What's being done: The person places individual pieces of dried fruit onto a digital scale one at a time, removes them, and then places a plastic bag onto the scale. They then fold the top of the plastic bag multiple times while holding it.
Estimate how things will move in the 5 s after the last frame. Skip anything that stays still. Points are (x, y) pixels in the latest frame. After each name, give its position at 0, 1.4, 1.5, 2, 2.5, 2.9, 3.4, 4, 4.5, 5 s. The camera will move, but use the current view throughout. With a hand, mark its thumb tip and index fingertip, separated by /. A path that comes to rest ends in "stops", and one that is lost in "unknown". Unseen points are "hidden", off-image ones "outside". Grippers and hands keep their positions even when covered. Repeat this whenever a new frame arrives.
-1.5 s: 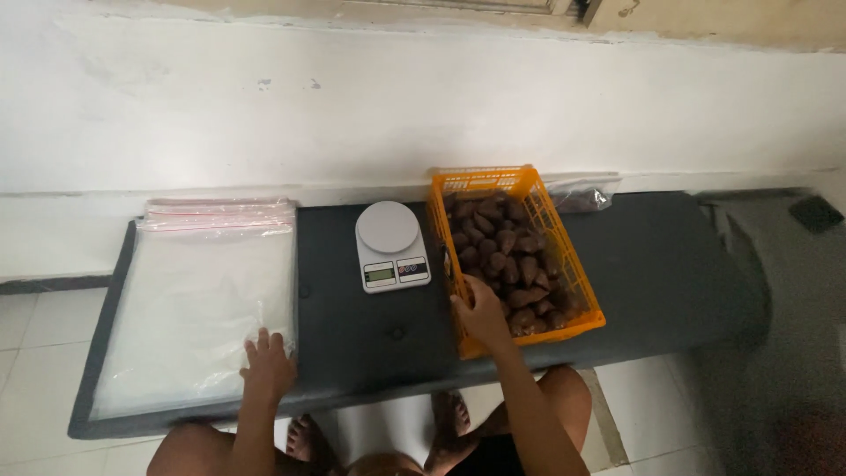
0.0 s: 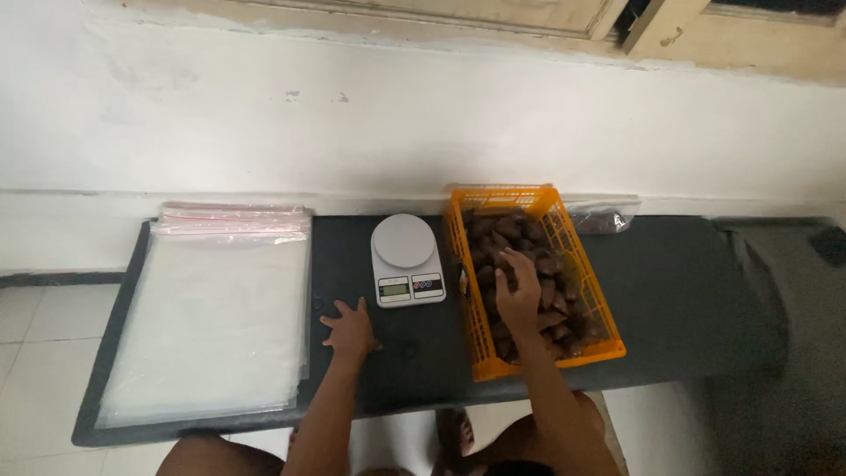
brown teardrop-shaped fruit: hidden hidden hidden hidden (496, 276) (507, 277) (495, 269) (499, 271) (506, 268) (443, 236)
left hand: (377, 346)/(360, 300) (377, 351)/(362, 302) (379, 351)/(362, 304) (379, 348)/(359, 303) (378, 345)/(358, 304) (377, 346)/(358, 305) (379, 347)/(359, 305) (380, 344)/(358, 308) (366, 323)/(348, 317) (360, 250)/(361, 256)
right hand: (502, 268)/(502, 252) (442, 220)/(438, 214) (475, 225)/(472, 219) (486, 285)/(487, 261) (484, 279)/(499, 261) (494, 279)/(511, 264) (484, 271)/(499, 255) (488, 273)/(503, 257) (495, 266)/(512, 249) (438, 237)/(450, 225)

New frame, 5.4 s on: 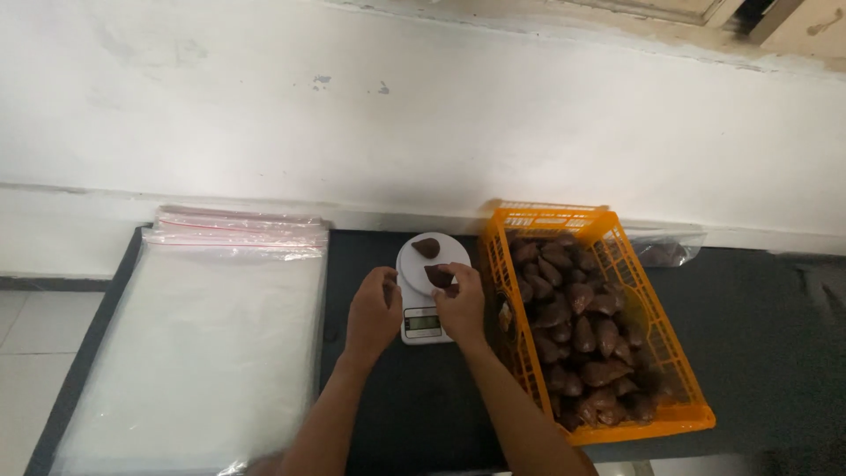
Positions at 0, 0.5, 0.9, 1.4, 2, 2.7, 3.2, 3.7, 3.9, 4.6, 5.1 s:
left hand: (393, 289)/(396, 274) (401, 298)/(401, 285) (403, 300)/(402, 285) (402, 306)/(403, 291) (400, 312)/(409, 287) (405, 320)/(421, 287) (401, 320)/(419, 285) (402, 321)/(419, 282) (405, 320)/(416, 281) (404, 330)/(417, 301) (419, 354)/(429, 323)
right hand: (437, 291)/(442, 268) (426, 298)/(438, 266) (417, 301)/(437, 266) (410, 315)/(434, 280) (410, 327)/(428, 282) (414, 321)/(427, 282) (411, 322)/(422, 280) (410, 346)/(417, 291) (410, 343)/(412, 295) (581, 302)/(582, 293) (545, 323)/(537, 298)

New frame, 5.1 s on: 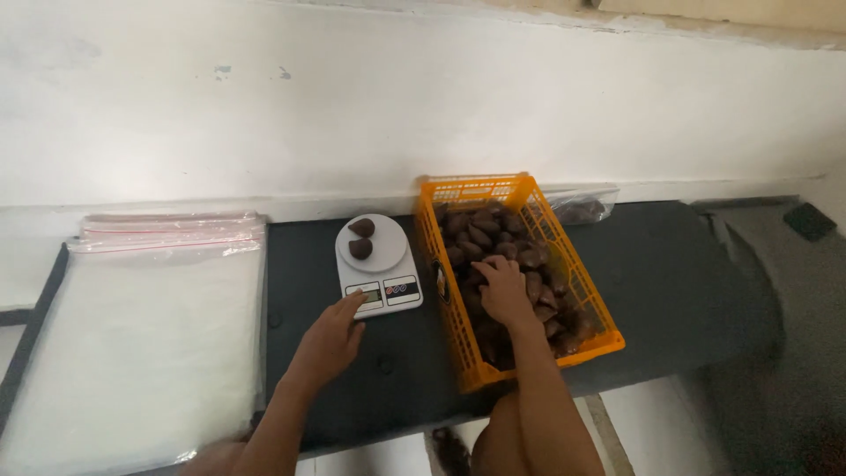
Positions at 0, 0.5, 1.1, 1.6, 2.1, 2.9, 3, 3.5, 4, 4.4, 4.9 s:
brown teardrop-shaped fruit: hidden (489, 250) (371, 296) (369, 301) (365, 299) (368, 302) (371, 302) (405, 278) (403, 274) (393, 251) (393, 227)
left hand: (362, 325)/(369, 296) (354, 317)/(361, 288) (376, 306)/(369, 291) (358, 300)/(359, 288) (348, 295)/(351, 291) (352, 298)/(355, 295) (356, 300)/(359, 296) (338, 303)/(355, 288) (340, 304)/(349, 289) (333, 296)/(339, 280) (327, 290)/(333, 275)
right hand: (483, 286)/(474, 265) (500, 257)/(487, 251) (383, 308)/(384, 295) (377, 308)/(375, 288) (377, 308)/(376, 284) (371, 320)/(368, 285) (375, 316)/(370, 284) (408, 289)/(410, 263) (410, 284)/(415, 270) (398, 262)/(409, 246) (403, 233)/(404, 216)

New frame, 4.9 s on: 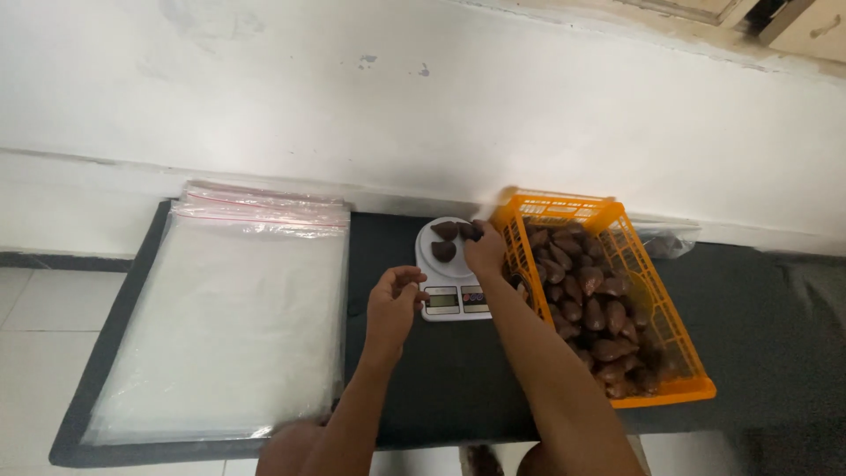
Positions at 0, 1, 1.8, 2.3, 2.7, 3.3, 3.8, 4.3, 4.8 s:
brown teardrop-shaped fruit: hidden hidden (566, 298) (469, 309) (463, 309) (466, 310) (467, 312) (466, 303) (463, 304)
left hand: (413, 287)/(420, 272) (413, 290)/(421, 297) (430, 304)/(433, 296) (463, 307)/(461, 295) (451, 305)/(446, 299) stops
right hand: (472, 238)/(474, 222) (592, 296)/(599, 287) (562, 302)/(565, 280) (481, 306)/(467, 293) (466, 317)/(468, 292) (467, 319)/(476, 295) (471, 322)/(475, 299) (473, 316)/(472, 293) (468, 317)/(471, 288)

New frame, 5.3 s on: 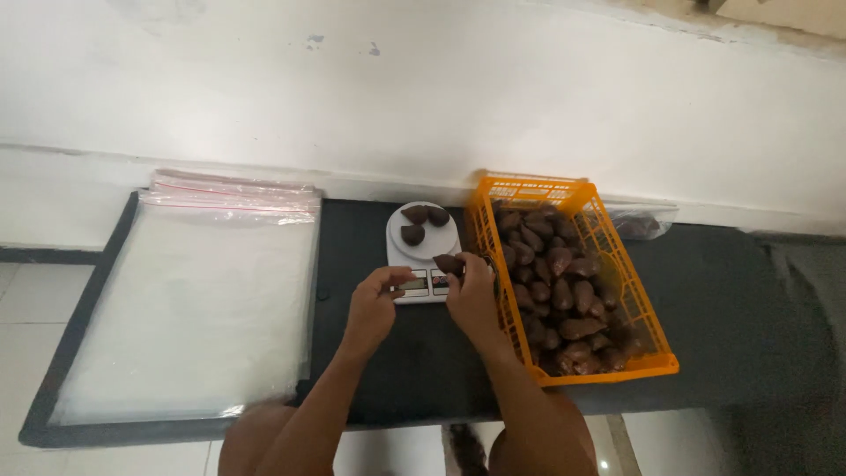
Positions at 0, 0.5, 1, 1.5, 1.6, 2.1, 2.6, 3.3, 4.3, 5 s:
brown teardrop-shaped fruit: (449, 264) (441, 236) (438, 229) stops
brown teardrop-shaped fruit: hidden hidden hidden hidden hidden (571, 267) (444, 250) (431, 243) stops
left hand: (390, 291)/(412, 277) (374, 289)/(392, 268) (376, 289)/(397, 269) (375, 291)/(396, 274) (381, 291)/(399, 276) (383, 284)/(399, 271) (377, 281)/(395, 268) (376, 277)/(393, 262) (351, 270)/(361, 256) (303, 311)/(276, 300)
right hand: (450, 272)/(456, 255) (443, 242)/(452, 231) (467, 220)/(474, 215) (575, 254)/(586, 248) (560, 271)/(571, 263) (561, 282)/(571, 269) (441, 259)/(445, 243) (430, 253)/(437, 238) (494, 279)/(495, 268) (477, 288)/(479, 281)

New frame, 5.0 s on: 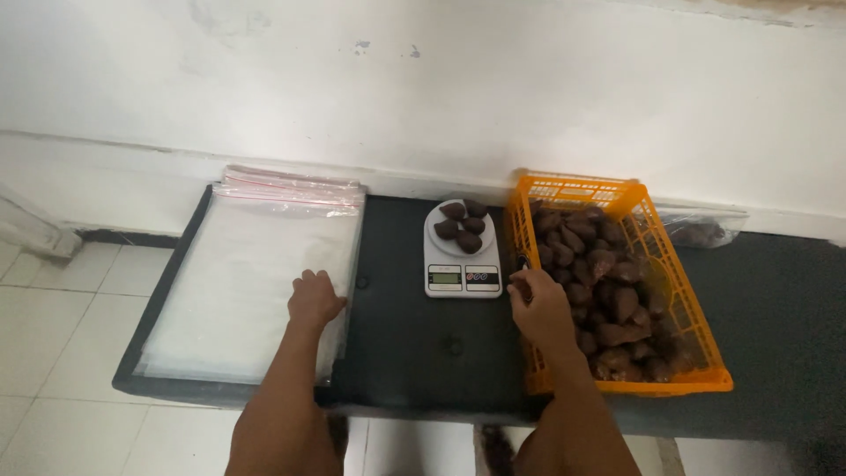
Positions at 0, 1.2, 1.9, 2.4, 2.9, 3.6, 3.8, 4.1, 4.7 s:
clear plastic zip bag: (258, 280) (252, 282) (253, 284) (380, 309) (418, 321) (414, 333) (415, 342) (431, 330) (427, 344)
left hand: (345, 298)/(322, 286) (307, 276)/(309, 269) (327, 273)/(327, 267) (442, 319)/(448, 311) (478, 358)/(480, 343) (372, 230)/(357, 222) (368, 221)/(354, 219) (377, 227)/(372, 226) (377, 264)/(376, 245)
right hand: (510, 285)/(512, 279) (509, 286)/(510, 280) (509, 285)/(511, 281) (471, 282)/(489, 273) (504, 254)/(495, 255) (483, 281)/(484, 274) (480, 284)/(484, 279) (506, 263)/(515, 266) (533, 268)/(522, 281)

